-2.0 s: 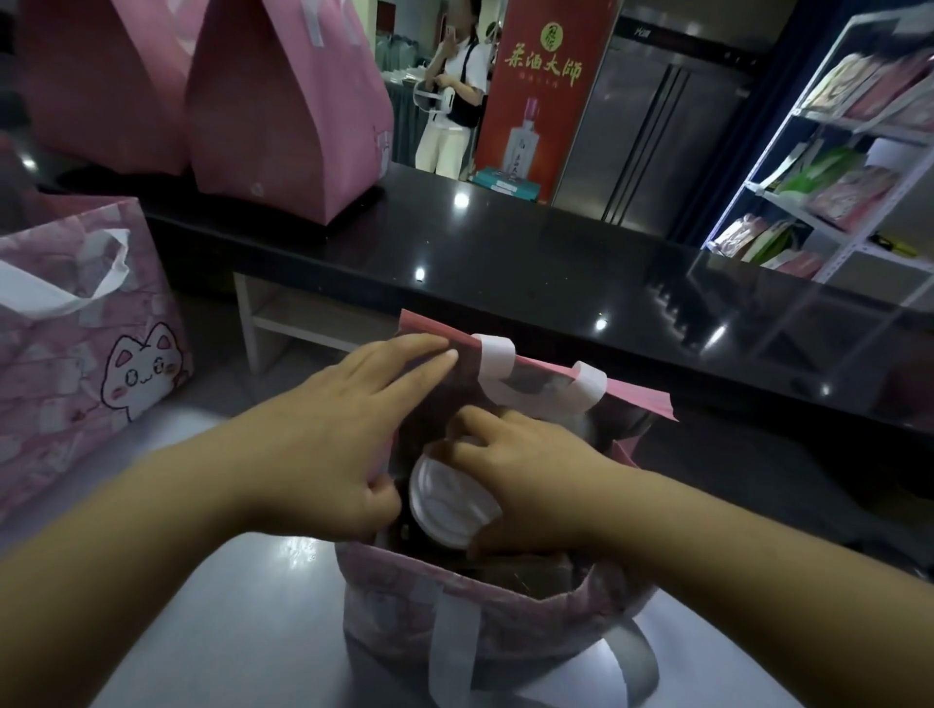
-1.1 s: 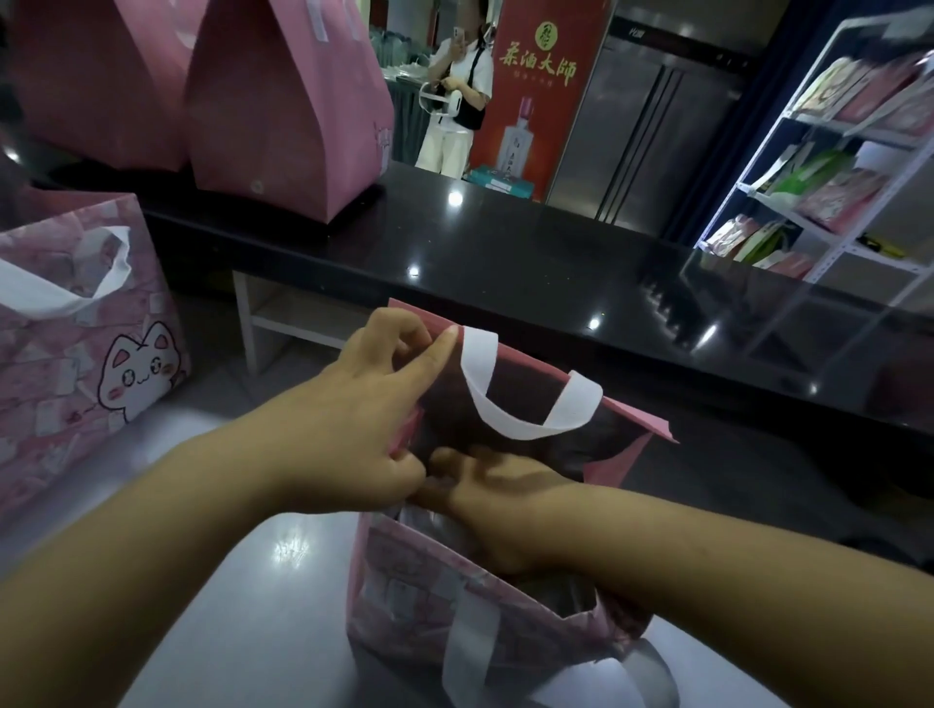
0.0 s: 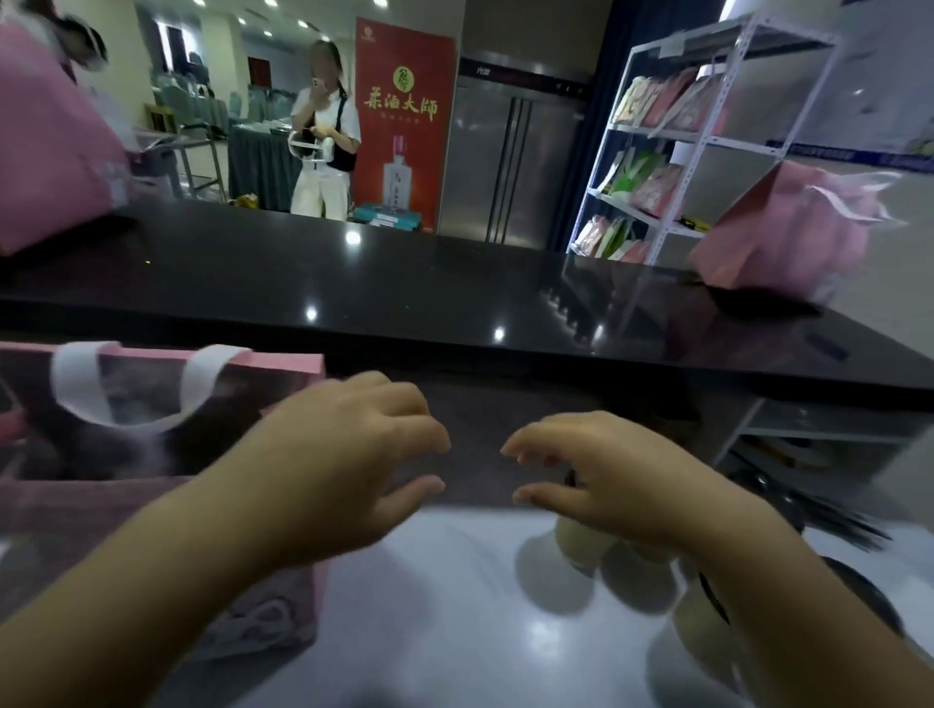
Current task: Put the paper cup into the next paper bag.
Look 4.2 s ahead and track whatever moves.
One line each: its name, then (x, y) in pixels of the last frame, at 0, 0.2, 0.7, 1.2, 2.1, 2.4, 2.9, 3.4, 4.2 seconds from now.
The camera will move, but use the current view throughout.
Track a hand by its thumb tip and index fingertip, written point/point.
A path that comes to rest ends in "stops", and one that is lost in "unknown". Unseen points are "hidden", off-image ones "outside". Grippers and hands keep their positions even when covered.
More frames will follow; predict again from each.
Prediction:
pink cat-print bag with white handles: (153, 496) (153, 496) (153, 496) (153, 496) (155, 528) (129, 548) (97, 541) (95, 532) (53, 533)
paper cup with black lid: (581, 531) (581, 531) (595, 515) (502, 376) (155, 442) (179, 481) (196, 492) (190, 516) (123, 485)
left hand: (447, 492)/(451, 455) (535, 515)/(533, 474) (531, 517)/(522, 485) (391, 407)/(383, 387) (8, 481)/(71, 367) outside/(55, 328) (15, 512)/(27, 316) (28, 470)/(43, 307) (38, 412)/(79, 324)
right hand: (506, 495)/(490, 448) (592, 521)/(576, 469) (589, 524)/(567, 453) (506, 353)/(488, 283) (161, 483)/(91, 393) (196, 499)/(120, 442) (218, 509)/(164, 446) (206, 548)/(175, 489) (177, 432)/(162, 397)

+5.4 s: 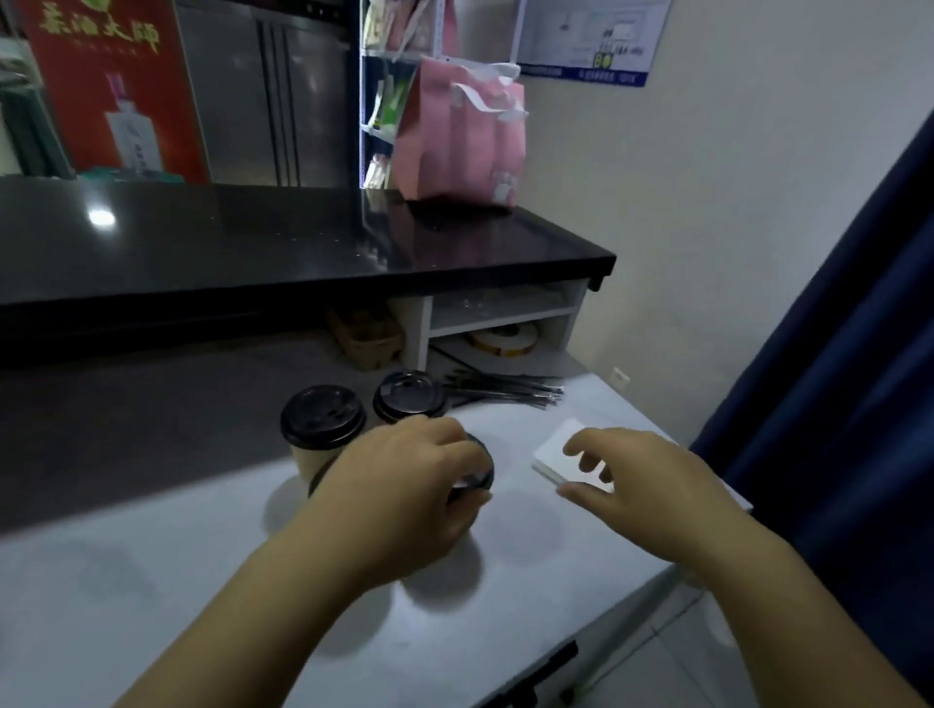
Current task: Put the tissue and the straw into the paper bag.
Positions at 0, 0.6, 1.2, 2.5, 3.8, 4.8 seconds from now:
white tissue: (566, 450) (566, 450) (588, 453) (601, 469) (549, 447) (551, 445)
wrapped black straws: (504, 387) (504, 387) (504, 387) (504, 387) (506, 385) (532, 378)
left hand: (497, 486)/(499, 460) (591, 459)/(591, 444) (582, 459)/(547, 430) (579, 462)/(582, 455) (529, 430)/(500, 401) (540, 439)/(520, 430)
right hand: (550, 481)/(554, 446) (606, 448)/(617, 430) (597, 436)/(598, 431) (602, 429)/(610, 429) (541, 387)/(541, 380) (562, 381)/(581, 381)

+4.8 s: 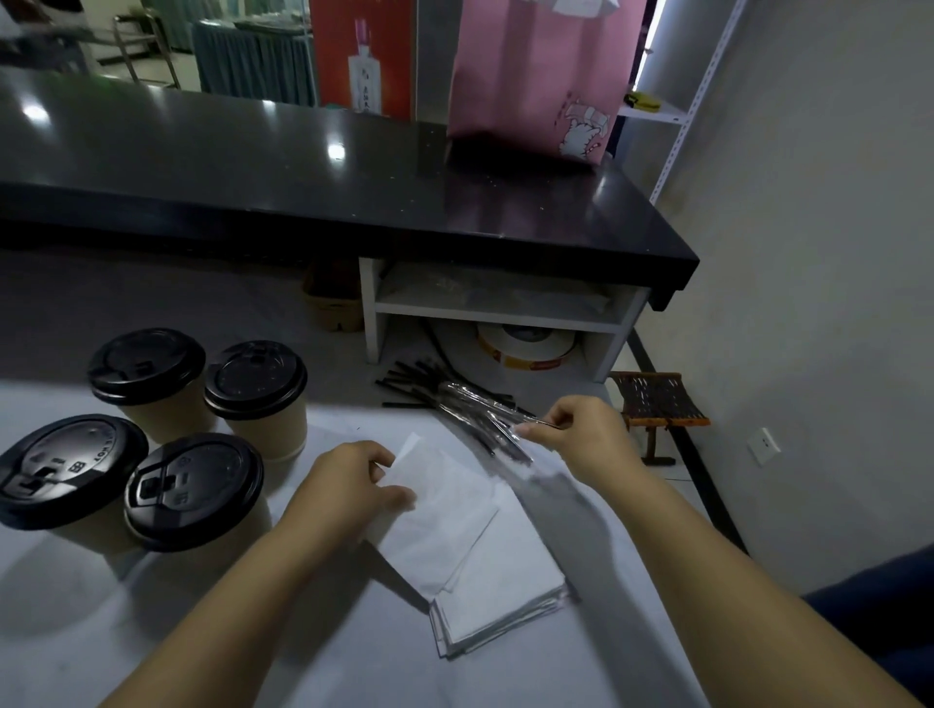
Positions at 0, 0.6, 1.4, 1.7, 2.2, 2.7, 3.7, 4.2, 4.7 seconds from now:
white tissue: (433, 511) (428, 465) outside hidden hidden outside outside hidden hidden
wrapped black straws: (489, 406) (501, 370) outside outside outside hidden hidden hidden hidden
left hand: (417, 496)/(402, 471) (407, 438)/(413, 432) outside unknown
right hand: (514, 426)/(551, 436) (549, 386)/(555, 407) outside outside outside outside outside outside outside

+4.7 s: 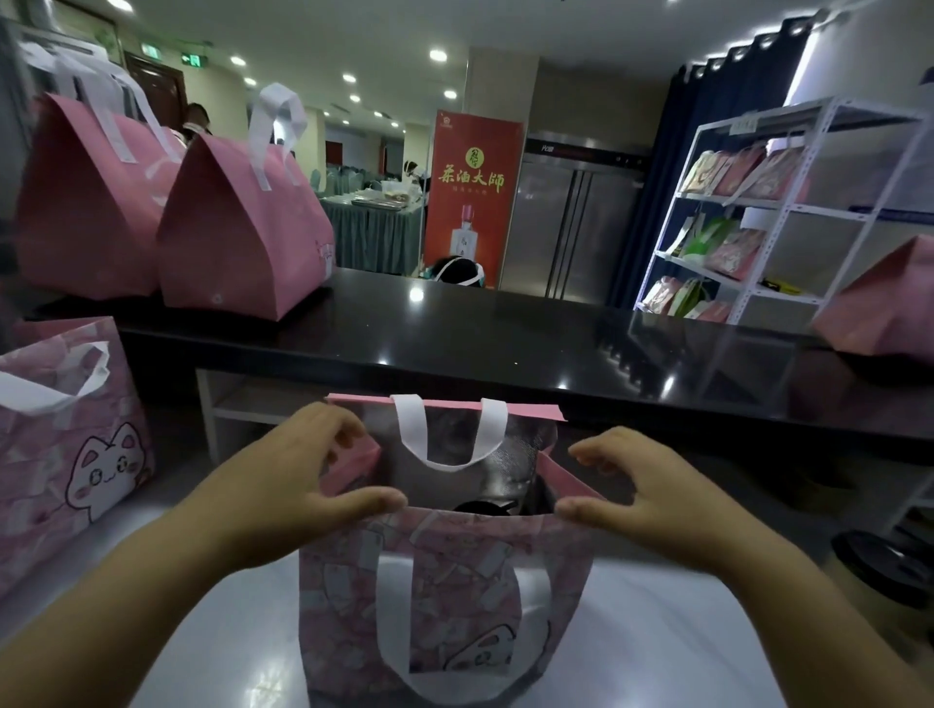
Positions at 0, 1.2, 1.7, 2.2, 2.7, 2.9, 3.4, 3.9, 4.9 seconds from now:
pink cat-print bag with white handles: (445, 555) (433, 546) (431, 553) (429, 567) (426, 569) (427, 566) (428, 565) (416, 574) (452, 549)
left hand: (403, 506)/(380, 436) (371, 464)/(410, 420) (369, 465)/(397, 441) (348, 507)/(379, 474) (357, 518)/(376, 484) (385, 485)/(399, 453) (427, 482)/(413, 455) (379, 467)/(384, 446) (385, 460)/(391, 437)
right hand: (555, 513)/(556, 451) (534, 483)/(497, 434) (537, 478)/(517, 456) (530, 506)/(520, 478) (520, 497)/(519, 481) (509, 482)/(500, 470) (472, 475)/(477, 459) (526, 482)/(514, 482) (532, 481)/(541, 484)

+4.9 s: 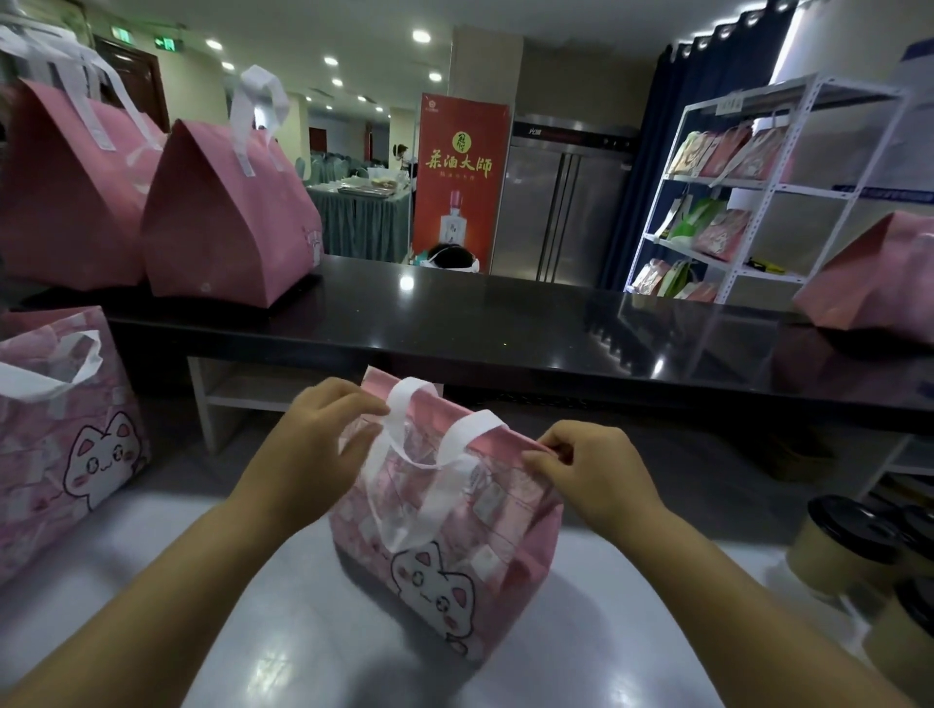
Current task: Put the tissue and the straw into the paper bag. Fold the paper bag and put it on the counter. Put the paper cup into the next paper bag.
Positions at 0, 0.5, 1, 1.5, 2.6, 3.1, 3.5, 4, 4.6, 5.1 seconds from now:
pink cat-print bag with white handles: (445, 518) (442, 516) (453, 542) (388, 316) (341, 262) (348, 253) (347, 246) (346, 234) stops
pink cat-print bag with white handles: (66, 423) (66, 423) (66, 423) (66, 423) (66, 423) (66, 423) (66, 423) (66, 423) (66, 423) outside
left hand: (378, 437)/(384, 415) (481, 590)/(459, 512) (408, 546)/(424, 506) (285, 239)/(326, 196) (301, 270)/(287, 198) (304, 262)/(288, 199) (297, 249)/(279, 197) (216, 262)/(194, 248) outside outside
right hand: (521, 454)/(530, 456) (541, 519)/(513, 492) (508, 452)/(498, 454) (457, 166)/(446, 148) (340, 261)/(348, 204) (351, 247)/(362, 219) (352, 245)/(362, 224) (291, 237)/(301, 229) outside/(6, 315) (70, 344)/(38, 332)

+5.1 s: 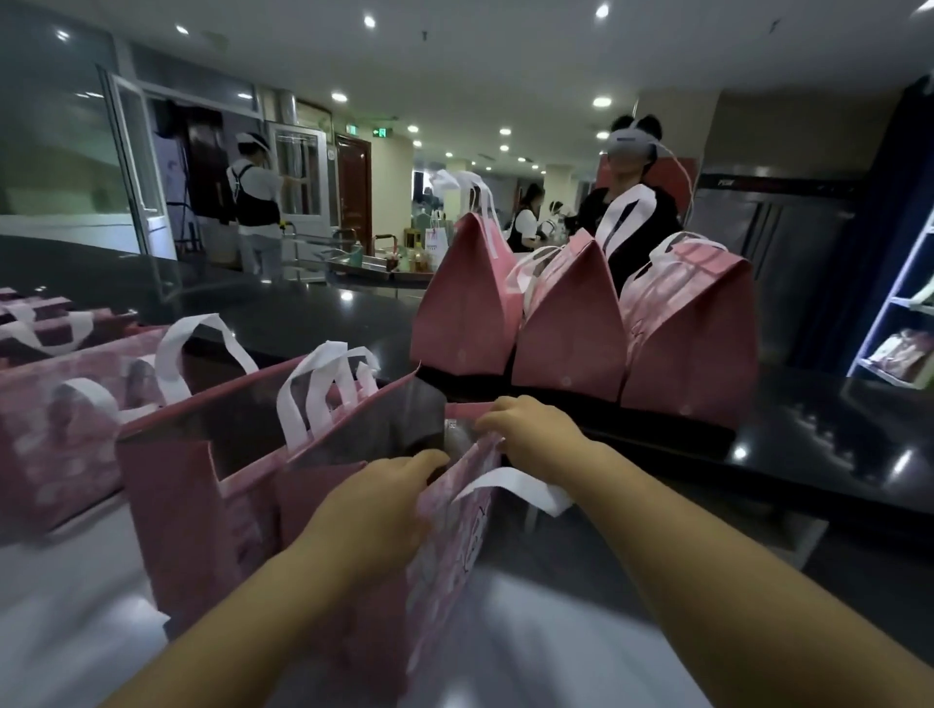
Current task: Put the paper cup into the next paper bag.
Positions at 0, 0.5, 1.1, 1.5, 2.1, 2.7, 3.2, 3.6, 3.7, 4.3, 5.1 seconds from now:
pink cat-print bag with white handles: (401, 547) (504, 587) outside outside outside outside outside outside outside outside outside
left hand: (445, 504)/(455, 453) (444, 558)/(465, 518) outside outside outside unknown
right hand: (502, 441)/(473, 426) (580, 520)/(592, 517) outside outside outside outside outside outside unknown

